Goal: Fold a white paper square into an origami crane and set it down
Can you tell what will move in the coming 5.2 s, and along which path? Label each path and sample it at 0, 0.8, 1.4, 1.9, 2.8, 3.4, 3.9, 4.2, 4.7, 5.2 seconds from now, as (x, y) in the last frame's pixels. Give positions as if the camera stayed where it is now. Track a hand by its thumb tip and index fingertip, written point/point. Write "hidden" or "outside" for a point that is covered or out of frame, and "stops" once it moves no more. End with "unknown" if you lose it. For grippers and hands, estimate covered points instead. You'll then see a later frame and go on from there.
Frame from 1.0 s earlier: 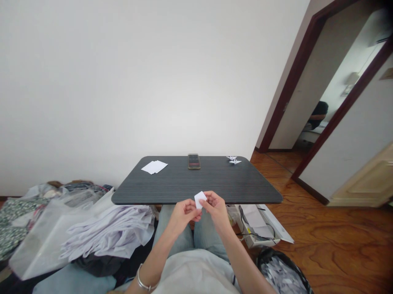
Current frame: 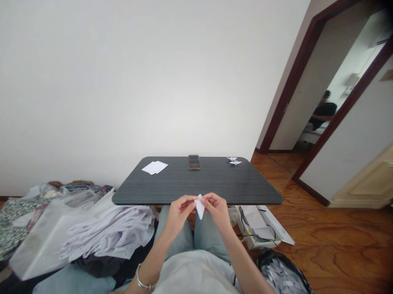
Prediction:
partly folded white origami paper: (200, 206) (199, 205) (198, 205) (198, 208) (198, 206) (197, 210) (199, 214) (199, 216) (200, 213) (198, 212)
left hand: (198, 203)/(199, 198) (196, 207)/(198, 199) (196, 206)/(197, 200) (196, 203)/(197, 205) (196, 202)/(193, 198) (197, 202)/(195, 203) (199, 204)/(197, 210) (200, 207)/(197, 212) (202, 207)/(199, 208) (204, 211)/(198, 214)

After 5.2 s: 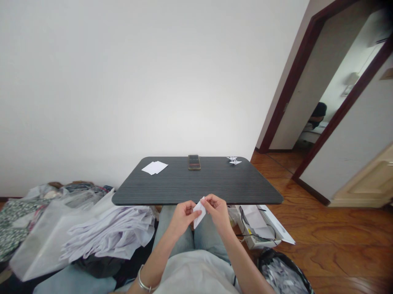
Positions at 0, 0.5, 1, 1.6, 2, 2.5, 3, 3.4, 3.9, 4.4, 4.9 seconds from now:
partly folded white origami paper: (199, 212) (199, 212) (196, 204) (193, 210) (192, 209) (195, 204) stops
left hand: (204, 211)/(198, 214) (201, 207)/(200, 215) (197, 202)/(198, 206) (195, 201)/(196, 205) (191, 198)/(190, 203) (189, 197)/(188, 200) (185, 195)/(189, 193) (189, 200)/(190, 200) (181, 192)/(186, 200) (185, 195)/(186, 208) (188, 200)/(189, 201)
right hand: (202, 200)/(203, 204) (202, 200)/(204, 205) (198, 203)/(201, 207) (195, 208)/(199, 212) (190, 212)/(193, 216) (196, 204)/(198, 214) (199, 203)/(202, 212) (199, 204)/(202, 214) stops

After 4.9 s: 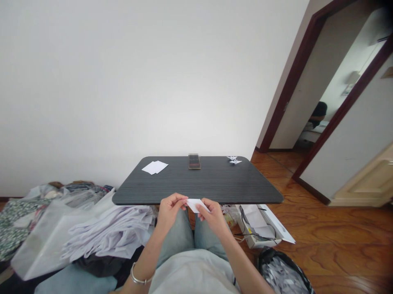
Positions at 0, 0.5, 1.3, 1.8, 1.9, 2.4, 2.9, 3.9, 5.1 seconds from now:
left hand: (187, 200)/(188, 200) (188, 200)/(188, 200) (187, 198)/(188, 196) (190, 203)/(190, 202) (187, 198)/(187, 193) (194, 203)/(190, 193) (193, 201)/(195, 197) (192, 199)/(193, 206) (192, 201)/(193, 198)
right hand: (196, 204)/(198, 214) (196, 205)/(199, 214) (196, 204)/(199, 213) (201, 200)/(197, 201) (200, 201)/(200, 199) (200, 201)/(204, 201) (200, 201)/(199, 201) (199, 204)/(200, 205) (198, 206)/(195, 202)

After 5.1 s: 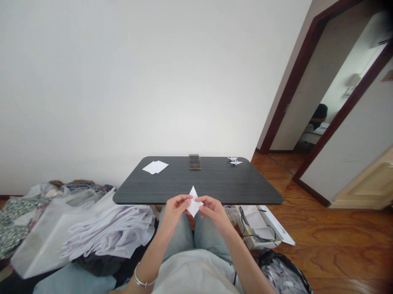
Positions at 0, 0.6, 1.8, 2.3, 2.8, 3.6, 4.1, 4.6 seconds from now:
left hand: (193, 201)/(193, 198) (192, 201)/(193, 199) (195, 201)/(197, 199) (194, 202)/(195, 198) (200, 216)/(195, 197) (195, 203)/(197, 196) (195, 204)/(197, 195) (197, 206)/(196, 196)

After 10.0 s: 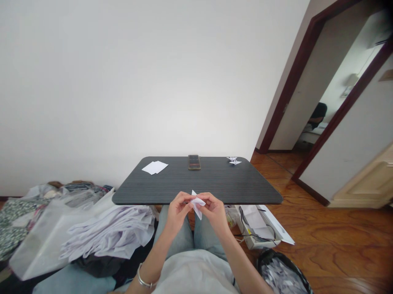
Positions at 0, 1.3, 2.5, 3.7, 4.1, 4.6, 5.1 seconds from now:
left hand: (194, 203)/(197, 199) (201, 209)/(200, 201) (199, 209)/(200, 201) (198, 207)/(199, 201) (195, 204)/(196, 201) (191, 200)/(192, 199) (192, 201)/(194, 201)

